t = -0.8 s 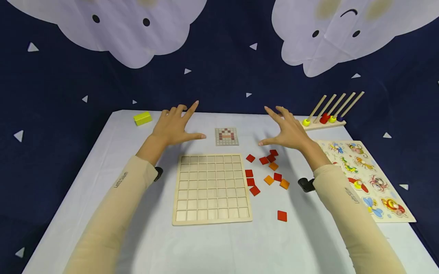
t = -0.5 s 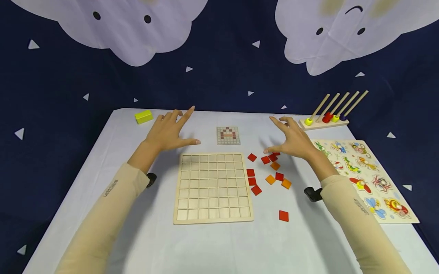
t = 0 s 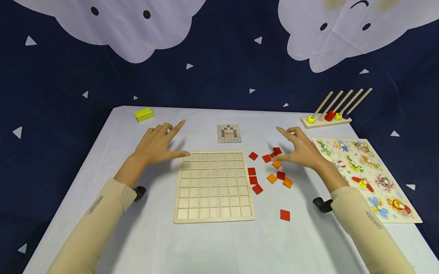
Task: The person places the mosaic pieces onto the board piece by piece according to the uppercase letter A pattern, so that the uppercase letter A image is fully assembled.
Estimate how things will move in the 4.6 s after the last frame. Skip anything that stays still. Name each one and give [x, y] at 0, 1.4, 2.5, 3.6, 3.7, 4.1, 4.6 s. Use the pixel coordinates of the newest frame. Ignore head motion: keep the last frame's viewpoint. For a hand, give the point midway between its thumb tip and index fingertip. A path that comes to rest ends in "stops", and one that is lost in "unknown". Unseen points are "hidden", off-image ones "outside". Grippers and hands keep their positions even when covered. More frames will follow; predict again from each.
red square mosaic tile: [277, 151] [277, 151] [277, 151] [278, 151] [277, 151] [275, 149] [260, 148]
left hand: [187, 137] [183, 166] stops
right hand: [276, 143] [282, 152] [281, 151] [281, 153] [281, 153] [278, 151] [263, 151]

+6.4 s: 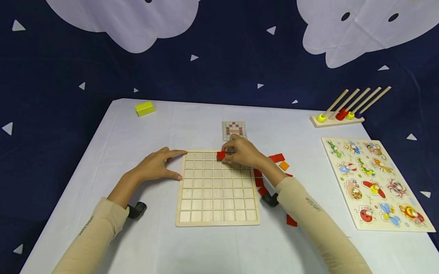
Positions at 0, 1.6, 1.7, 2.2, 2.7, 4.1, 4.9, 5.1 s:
red square mosaic tile: [273, 158] [273, 158] [273, 158] [273, 158] hidden [274, 160] [262, 157] [257, 157]
right hand: [222, 158] [218, 158] [218, 158] [220, 157] [242, 155] [275, 161] [264, 160] [258, 160]

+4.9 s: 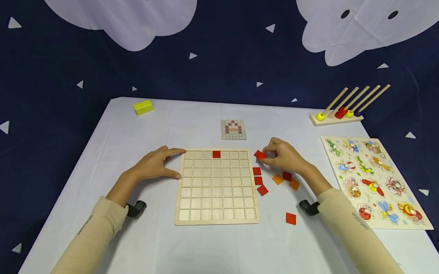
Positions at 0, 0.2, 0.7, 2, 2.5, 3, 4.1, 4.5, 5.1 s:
red square mosaic tile: [261, 156] [257, 156] [238, 155] [209, 161] stops
right hand: [263, 159] [257, 159] [240, 158] [210, 163] [208, 164] [207, 165] [252, 153] [258, 155] [259, 156]

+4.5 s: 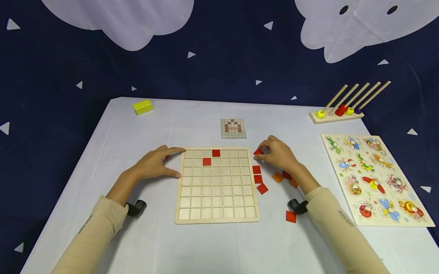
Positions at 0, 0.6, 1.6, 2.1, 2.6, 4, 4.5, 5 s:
red square mosaic tile: [258, 153] [257, 154] [238, 155] [221, 159] [210, 161] [197, 167] stops
right hand: [258, 154] [259, 155] [238, 157] [222, 161] [211, 164] [197, 171] [196, 172] [200, 168]

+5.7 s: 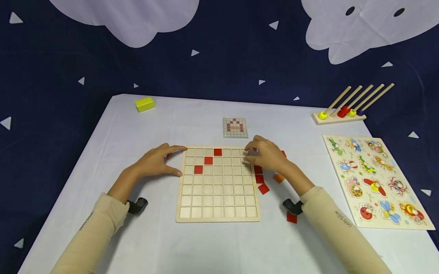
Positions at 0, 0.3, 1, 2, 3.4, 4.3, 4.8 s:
red square mosaic tile: [283, 153] [282, 153] [280, 153] [276, 151] [234, 159] [212, 167] [201, 174]
right hand: [246, 156] [265, 152] [281, 154] [277, 152] [233, 162] [210, 170] [199, 179]

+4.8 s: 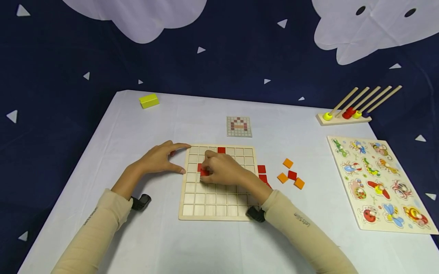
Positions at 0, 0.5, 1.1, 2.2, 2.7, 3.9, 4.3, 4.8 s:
red square mosaic tile: [261, 169] [261, 169] [261, 169] hidden [262, 169] [245, 172] [229, 178] [215, 184]
right hand: [203, 177] [200, 180] [199, 180] [251, 165] [263, 170] [248, 174] [231, 180] [218, 187]

